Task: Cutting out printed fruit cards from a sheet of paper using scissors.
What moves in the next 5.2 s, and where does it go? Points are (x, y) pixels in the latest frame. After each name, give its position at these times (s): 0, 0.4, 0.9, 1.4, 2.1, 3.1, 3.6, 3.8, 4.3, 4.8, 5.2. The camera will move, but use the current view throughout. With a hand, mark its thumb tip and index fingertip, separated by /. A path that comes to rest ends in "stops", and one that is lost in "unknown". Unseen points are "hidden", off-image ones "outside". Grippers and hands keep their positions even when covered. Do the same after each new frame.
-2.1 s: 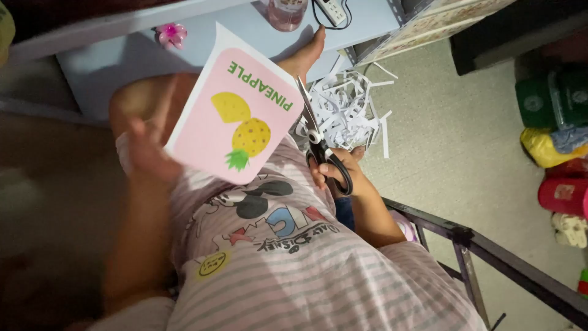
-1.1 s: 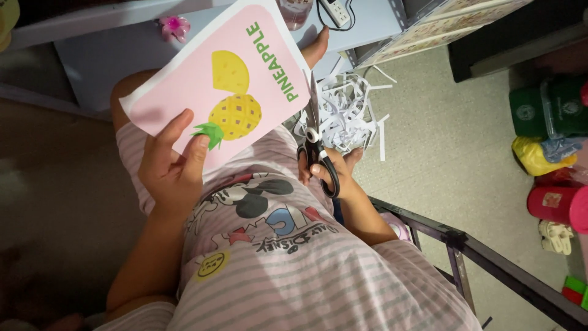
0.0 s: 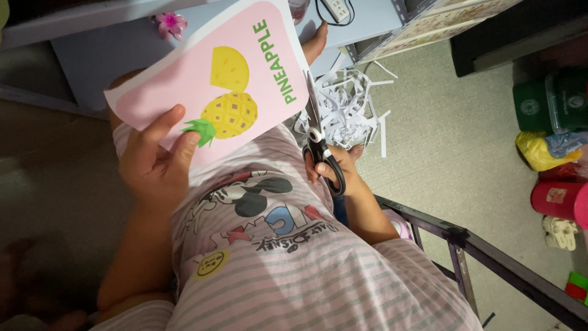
pink pineapple card: (219, 85) (214, 84) (216, 84) (228, 96) (245, 109) (248, 110) (248, 108) (248, 108) (255, 121) (253, 94) (249, 91)
black-handled scissors: (316, 136) (316, 137) (316, 137) (317, 136) (326, 139) (330, 144) (330, 144) (329, 145) (335, 145) (307, 142) (293, 140)
left hand: (195, 132)/(179, 112) (184, 128)/(173, 109) (187, 131)/(174, 111) (194, 138)/(185, 120) (208, 148)/(204, 128) (212, 148)/(205, 120) (212, 149)/(205, 122) (213, 148)/(205, 120) (218, 154)/(212, 127) (206, 110)/(190, 82) (246, 122)/(229, 87)
right hand: (313, 167)/(312, 173) (319, 167)/(317, 173) (317, 168)/(315, 174) (317, 166)/(317, 173) (316, 163)/(315, 170) (318, 167)/(310, 166) (317, 164)/(313, 171) (315, 164)/(314, 173) (321, 162)/(316, 167) (292, 161)/(287, 168) (278, 169)/(273, 168)

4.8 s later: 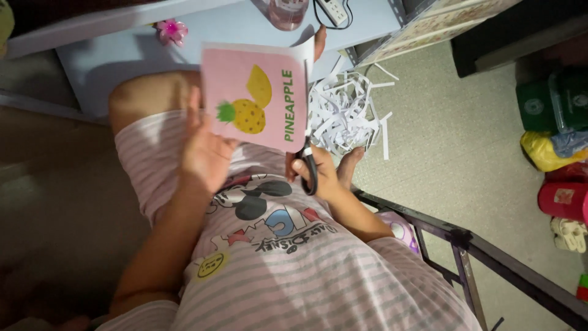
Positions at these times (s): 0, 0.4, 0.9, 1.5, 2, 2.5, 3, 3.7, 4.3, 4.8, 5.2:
pink pineapple card: (254, 97) (249, 93) (220, 90) (222, 91) (233, 96) (231, 93) (234, 93) (217, 82) (197, 79) (188, 69) (194, 70)
black-handled scissors: (307, 143) (293, 141) (314, 131) (322, 130) (325, 128) (323, 130) (322, 130) (313, 130) (308, 137) (304, 142) (304, 143)
left hand: (207, 112)/(191, 85) (246, 124)/(230, 90) (255, 145)/(223, 113) (255, 144)/(225, 114) (263, 149)/(233, 118) (263, 150)/(231, 119) (264, 150)/(235, 119) (256, 141)/(221, 112) (236, 131)/(200, 101) (219, 116)/(182, 87) (226, 118)/(187, 94)
right hand: (292, 162)/(287, 169) (278, 170)/(274, 169) (291, 166)/(286, 160) (296, 160)/(302, 149) (293, 155)/(297, 142) (302, 160)/(304, 153) (298, 160)/(296, 159) (300, 161)/(290, 166) (302, 167)/(293, 172) (303, 172)/(297, 178) (305, 176)/(292, 180)

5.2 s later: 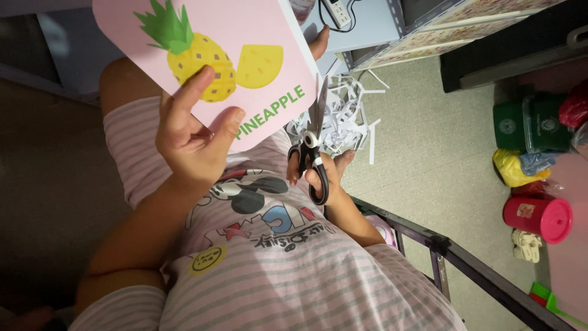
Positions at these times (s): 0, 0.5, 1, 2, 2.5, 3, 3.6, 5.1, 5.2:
pink pineapple card: (211, 53) (215, 58) (219, 58) (210, 46) (209, 37) (211, 35) (232, 46) (259, 64) (269, 74)
black-handled scissors: (311, 141) (312, 137) (315, 136) (308, 139) (305, 143) (303, 146) (307, 144) (315, 149) (318, 150)
left hand: (237, 107)/(203, 78) (244, 115)/(207, 88) (248, 116)/(211, 87) (236, 102)/(188, 66) (227, 95)/(183, 54) (223, 91)/(178, 46) (238, 99)/(201, 54) (250, 116)/(228, 79) (257, 123)/(234, 85)
right hand: (310, 174)/(294, 177) (308, 169)/(297, 176) (311, 171)/(295, 175) (312, 174)/(297, 177) (309, 175)/(299, 179) (306, 176)/(298, 182) (310, 176)/(300, 165) (306, 172)/(298, 176) (308, 172)/(295, 172)

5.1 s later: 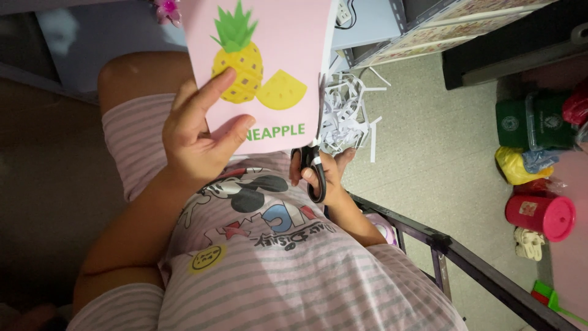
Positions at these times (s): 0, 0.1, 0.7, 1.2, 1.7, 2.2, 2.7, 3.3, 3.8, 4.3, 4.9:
pink pineapple card: (257, 63) (267, 72) (274, 79) (285, 92) (294, 108) (297, 115) (293, 121) (296, 122) (288, 114) (279, 108) (285, 112)
black-handled scissors: (314, 147) (318, 148) (322, 153) (324, 168) (333, 164) (339, 161) (345, 128) (348, 129) (345, 127) (341, 128) (346, 131)
left hand: (249, 115)/(226, 77) (255, 122)/(232, 84) (259, 128)/(239, 90) (265, 137)/(252, 101) (270, 149)/(263, 114) (271, 153)/(266, 120) (261, 155)/(262, 123) (261, 158)/(263, 126) (255, 152)/(254, 111) (244, 145)/(244, 100) (247, 144)/(251, 109)
right hand: (305, 171)/(298, 175) (308, 170)/(294, 170) (306, 168)/(295, 166) (315, 165)/(303, 162) (325, 161)/(314, 149) (314, 148)/(306, 136) (324, 149)/(317, 139) (325, 152)/(320, 143) (327, 155)/(327, 152) (328, 162)/(314, 156) (331, 169)/(315, 154)

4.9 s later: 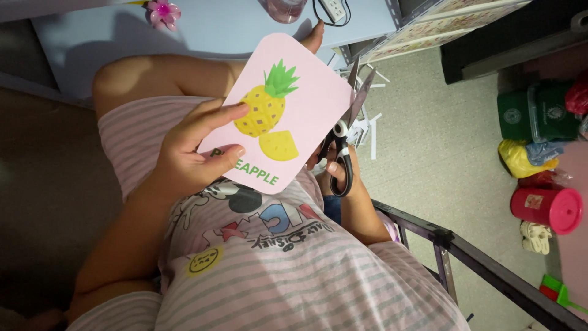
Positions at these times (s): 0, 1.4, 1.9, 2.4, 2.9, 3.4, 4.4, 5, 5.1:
pink pineapple card: (277, 113) (274, 115) (265, 109) (256, 105) (261, 104) outside outside stops
black-handled scissors: (341, 130) (339, 129) (337, 131) (334, 134) (340, 138) (319, 115) (259, 117) (272, 124) (276, 121)
left hand: (241, 146)/(243, 111) (237, 142)/(245, 113) (219, 135)/(230, 103) (214, 124)/(233, 87) (219, 114)/(241, 82) outside unknown
right hand: (327, 168)/(312, 154) (331, 162)/(314, 154) (329, 164)/(315, 159) (327, 165)/(319, 163) (335, 167)/(327, 169) (310, 124)/(311, 127) (263, 142)/(282, 140) (278, 148)/(283, 145) (280, 146)/(292, 146)

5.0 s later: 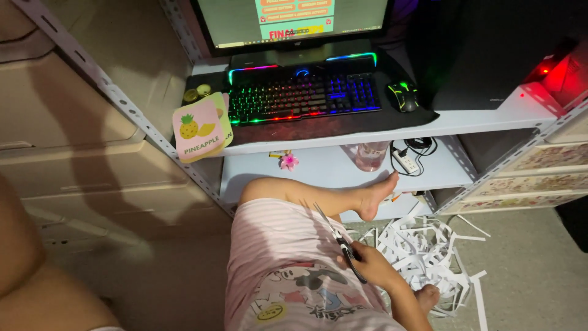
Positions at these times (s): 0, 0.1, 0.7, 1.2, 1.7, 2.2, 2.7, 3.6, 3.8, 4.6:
black-handled scissors: (338, 237) (341, 235) (346, 234) (347, 197) (330, 208) (347, 213) (367, 223) (327, 233) (329, 226) (320, 246)
pear and plum printed sheet: hidden hidden hidden (241, 178) (271, 209) (298, 202) (309, 176) (242, 159) (250, 167) (243, 157)
left hand: (399, 177)/(390, 182) (396, 172)/(391, 181) (400, 181)/(392, 178) (287, 249)/(289, 242) (257, 227)/(227, 207) (277, 226)/(286, 210) (277, 194)/(275, 183) (246, 196)/(221, 185) (257, 202)/(232, 190) (273, 194)/(250, 180)
right hand: (339, 258)/(346, 258) (341, 256)/(354, 260) (345, 253)/(353, 254) (325, 221)/(327, 220) (307, 235)/(318, 236) (318, 243)/(330, 241) (343, 244)/(345, 243) (319, 267)/(314, 251) (322, 260)/(315, 250) (316, 279)/(312, 244)

